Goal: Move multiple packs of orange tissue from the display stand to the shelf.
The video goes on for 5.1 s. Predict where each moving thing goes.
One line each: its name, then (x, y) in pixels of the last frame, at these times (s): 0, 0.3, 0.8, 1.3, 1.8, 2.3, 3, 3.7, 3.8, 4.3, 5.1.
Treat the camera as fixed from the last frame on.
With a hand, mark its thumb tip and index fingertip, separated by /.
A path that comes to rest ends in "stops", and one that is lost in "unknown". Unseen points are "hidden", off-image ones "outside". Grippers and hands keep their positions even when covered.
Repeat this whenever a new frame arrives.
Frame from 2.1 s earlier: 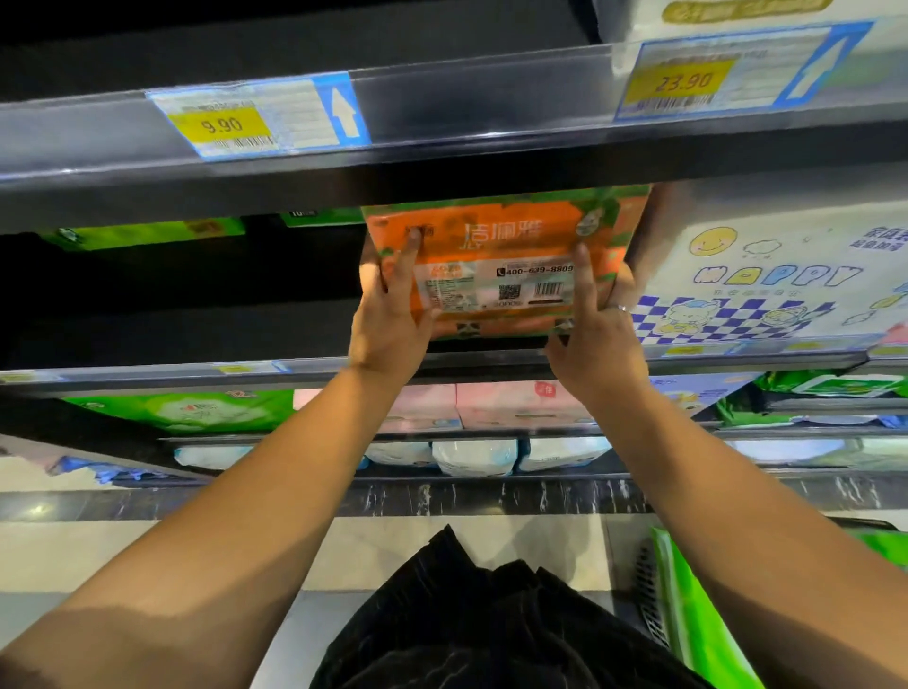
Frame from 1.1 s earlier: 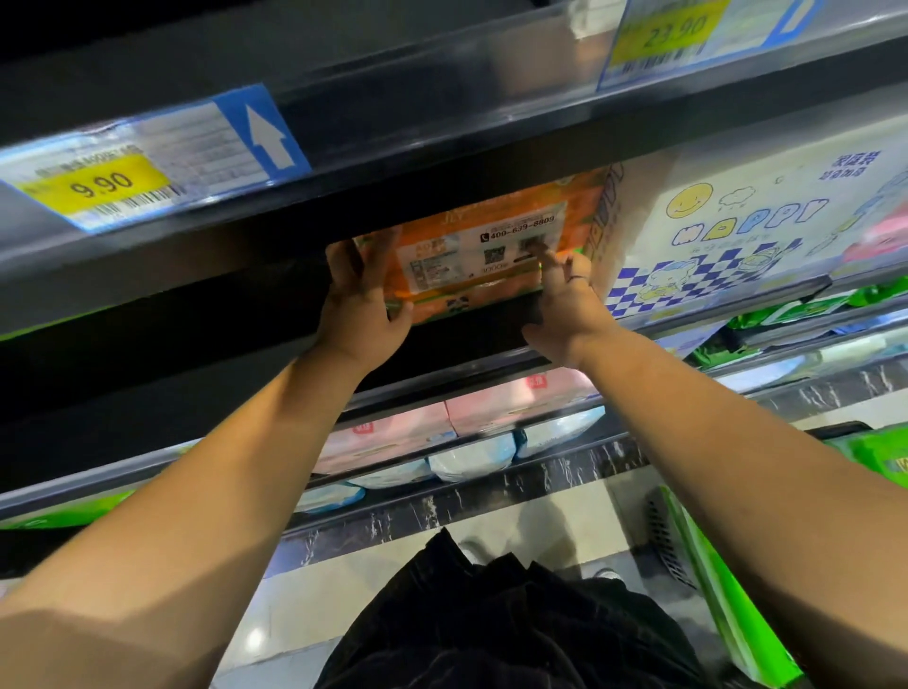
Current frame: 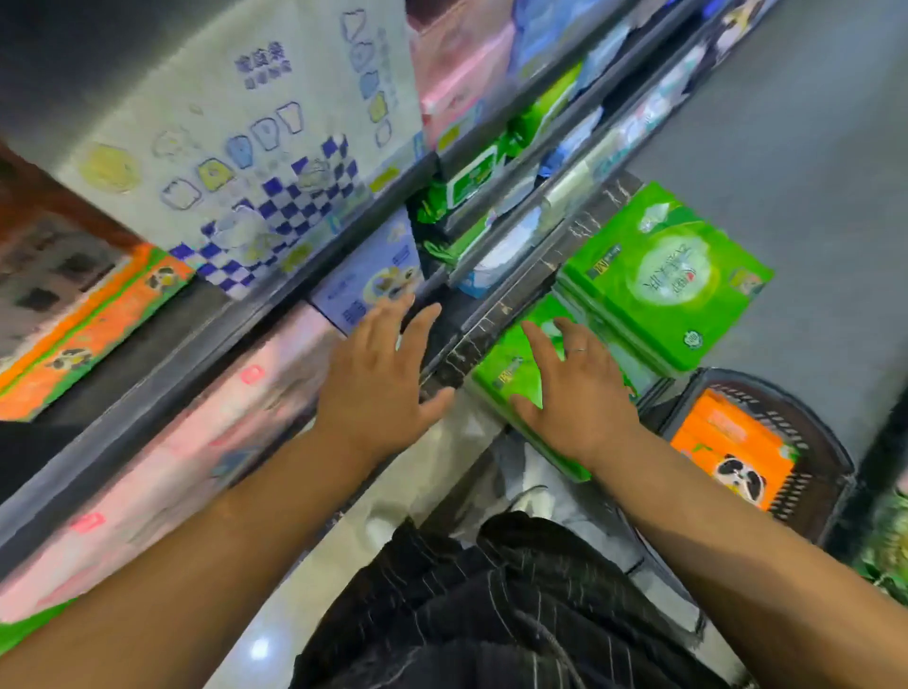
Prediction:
orange panda tissue pack: (732, 450) (732, 450) (732, 450) (732, 450) (725, 452) (751, 477) (694, 541) (449, 684) outside outside outside
left hand: (450, 384)/(425, 311) (638, 392)/(629, 330) (711, 437)/(738, 387) (717, 476)/(711, 441) (707, 454)/(670, 414) (725, 479)/(691, 437) (665, 539)/(628, 498) outside outside outside unknown
right hand: (511, 396)/(531, 319) (671, 440)/(703, 378) (754, 488)/(810, 458) (739, 496)/(777, 485) (723, 480)/(777, 482) (758, 508)/(807, 512) (712, 575)/(766, 558) (526, 635)/(564, 577) (486, 637)/(521, 593) (243, 679)/(270, 584) unknown

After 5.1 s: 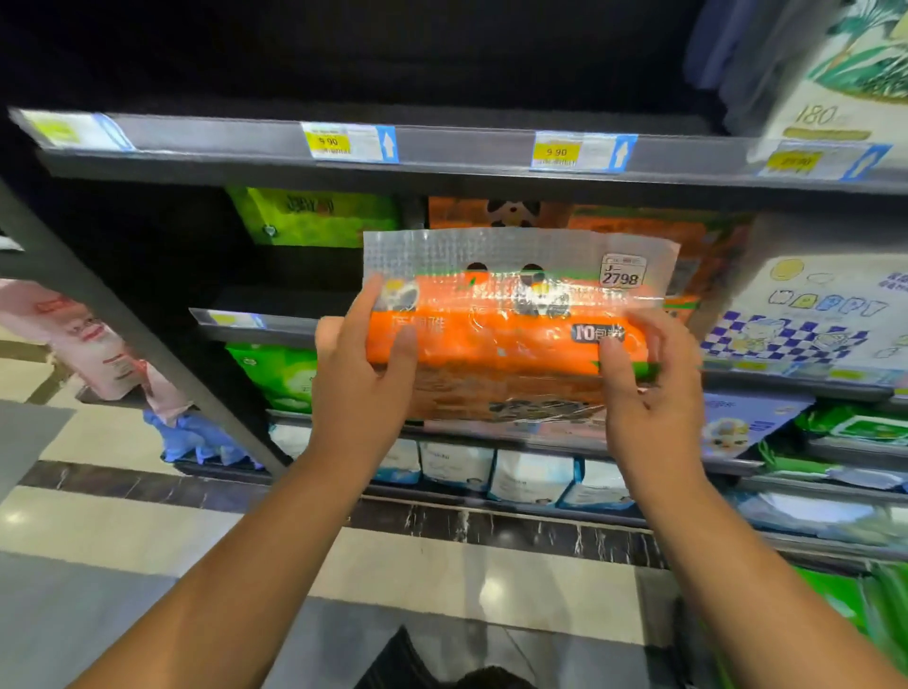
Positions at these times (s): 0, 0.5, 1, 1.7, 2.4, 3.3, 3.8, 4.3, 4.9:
orange panda tissue pack: (511, 341) (446, 267) (456, 238) (454, 253) (457, 260) (481, 255) (474, 244) (473, 244) (484, 234)
left hand: (407, 313)/(374, 262) (361, 265)/(331, 219) (374, 244)/(348, 214) (418, 263)/(370, 208) (421, 278)/(398, 220) unknown
right hand: (606, 333)/(632, 297) (533, 281)/(556, 242) (526, 260)/(547, 234) (500, 272)/(537, 248) (514, 318)/(522, 278) (493, 311)/(500, 272) (491, 303)/(499, 262) (488, 301)/(499, 255) (567, 380)/(594, 350)

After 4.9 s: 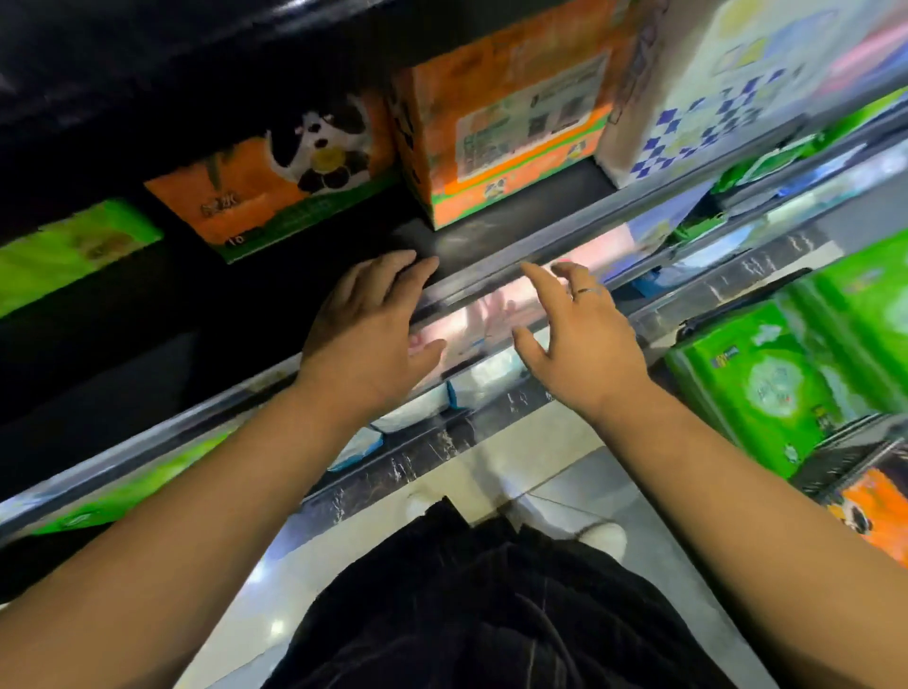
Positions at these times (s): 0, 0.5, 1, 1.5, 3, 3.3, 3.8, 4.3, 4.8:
orange panda tissue pack: (872, 514) (872, 514) (872, 514) (872, 514) outside outside outside outside (519, 484)
left hand: (438, 335)/(420, 257) (828, 435)/(837, 355) outside outside outside outside outside outside/(905, 324) (414, 506)/(227, 445)
right hand: (520, 323)/(529, 260) (896, 441)/outside outside outside outside outside outside outside (603, 432)/(669, 324)

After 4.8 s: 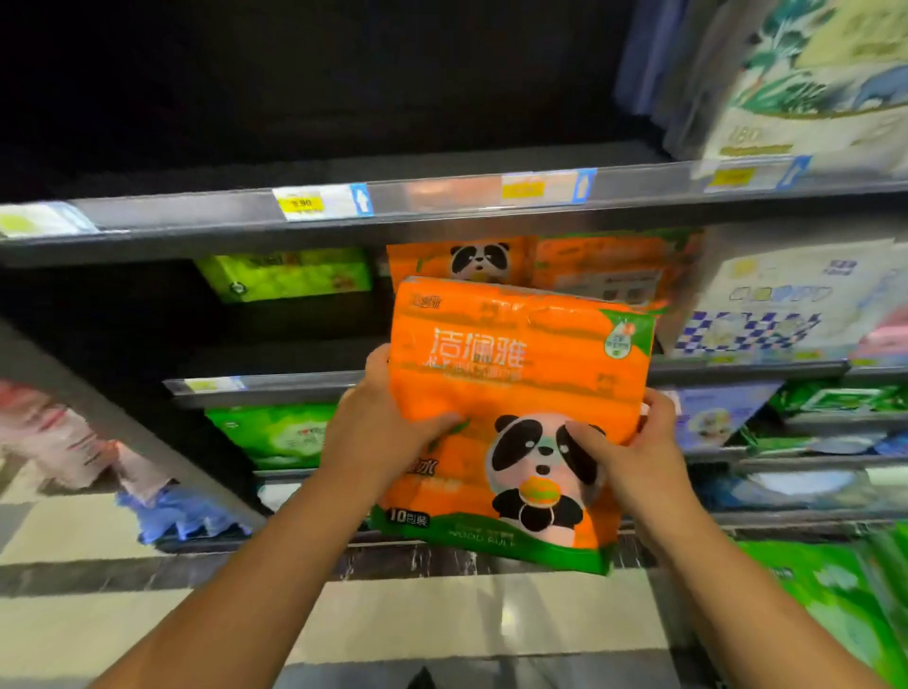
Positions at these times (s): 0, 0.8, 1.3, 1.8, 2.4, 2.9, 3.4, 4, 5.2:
orange panda tissue pack: (514, 423) (484, 282) (489, 273) (472, 285) (458, 295) (459, 291) (457, 288) (463, 290) hidden
left hand: (460, 407)/(401, 341) (369, 266)/(363, 301) (376, 291)/(376, 302) (382, 277)/(381, 291) (420, 329)/(378, 283) (429, 315)/(380, 277) (430, 305)/(382, 269) (452, 369)/(429, 309) outside
right hand: (568, 418)/(623, 380) (578, 267)/(588, 280) (576, 277)/(589, 281) (542, 263)/(552, 270) (502, 333)/(536, 287) (494, 330)/(517, 298) (487, 329)/(504, 307) (516, 361)/(521, 317) outside

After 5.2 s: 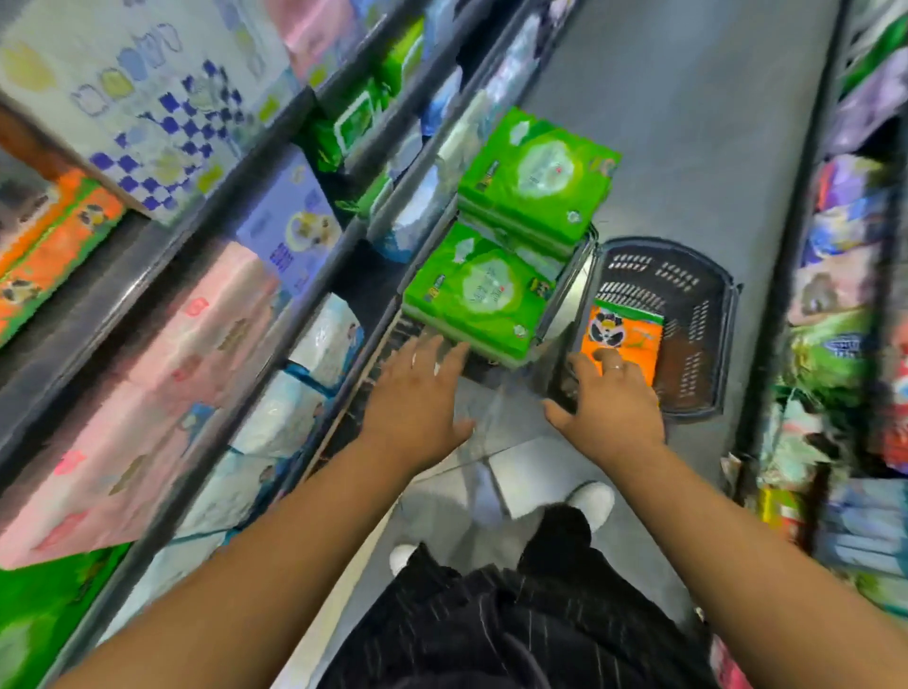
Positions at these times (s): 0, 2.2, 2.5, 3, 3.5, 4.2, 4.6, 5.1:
orange panda tissue pack: (621, 341) (610, 334) (631, 319) (695, 263) (757, 209) (563, 342) (216, 529) outside
left hand: (476, 417)/(460, 337) (611, 358)/(592, 377) (629, 348)/(609, 367) (671, 297)/(631, 309) (716, 224)/(634, 216) (490, 416)/(346, 434) (79, 667)/outside outside
right hand: (544, 403)/(576, 358) (615, 330)/(615, 333) (632, 308)/(633, 289) (711, 247)/(727, 229) (781, 202)/(792, 189) (583, 272)/(574, 205) (267, 385)/(277, 281) outside

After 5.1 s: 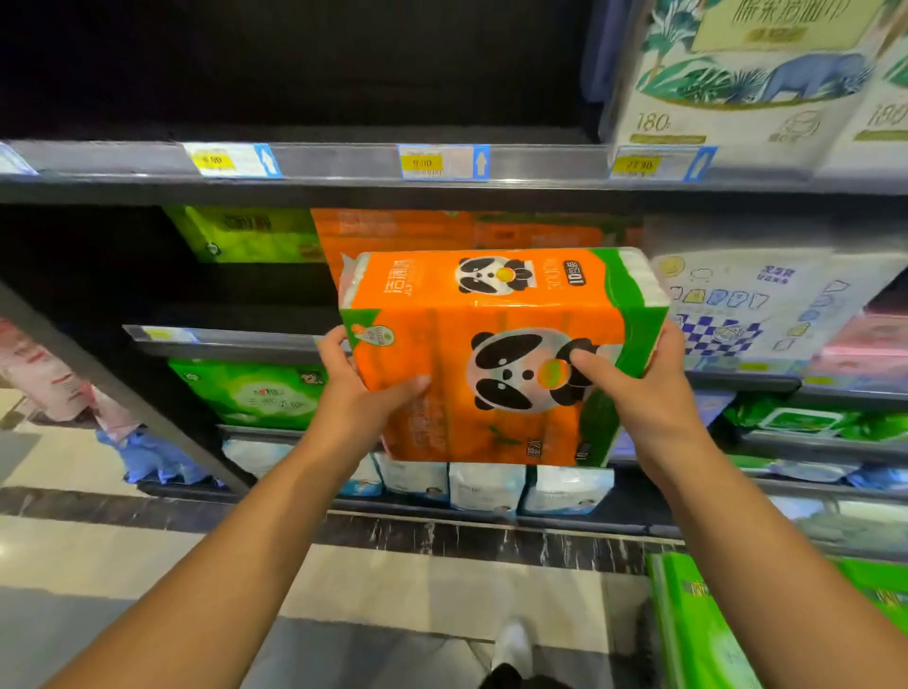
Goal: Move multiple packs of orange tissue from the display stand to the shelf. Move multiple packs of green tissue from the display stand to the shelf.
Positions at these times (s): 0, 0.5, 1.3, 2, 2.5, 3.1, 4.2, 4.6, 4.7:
orange panda tissue pack: (494, 362) (487, 334) (440, 314) (464, 315) (471, 314) (469, 312) (465, 302) stops
left hand: (424, 365)/(352, 316) (435, 299)/(386, 198) (467, 295)/(473, 217) (411, 306)/(398, 228) (430, 267)/(379, 220) (427, 283)/(395, 261) (628, 565)/(654, 487) outside/(851, 612) outside/(867, 623)
right hand: (579, 347)/(629, 312) (597, 297)/(581, 298) (494, 320)/(524, 240) (507, 304)/(532, 263) (541, 254)/(545, 245) (531, 282)/(544, 265) (694, 629)/(779, 609) outside outside

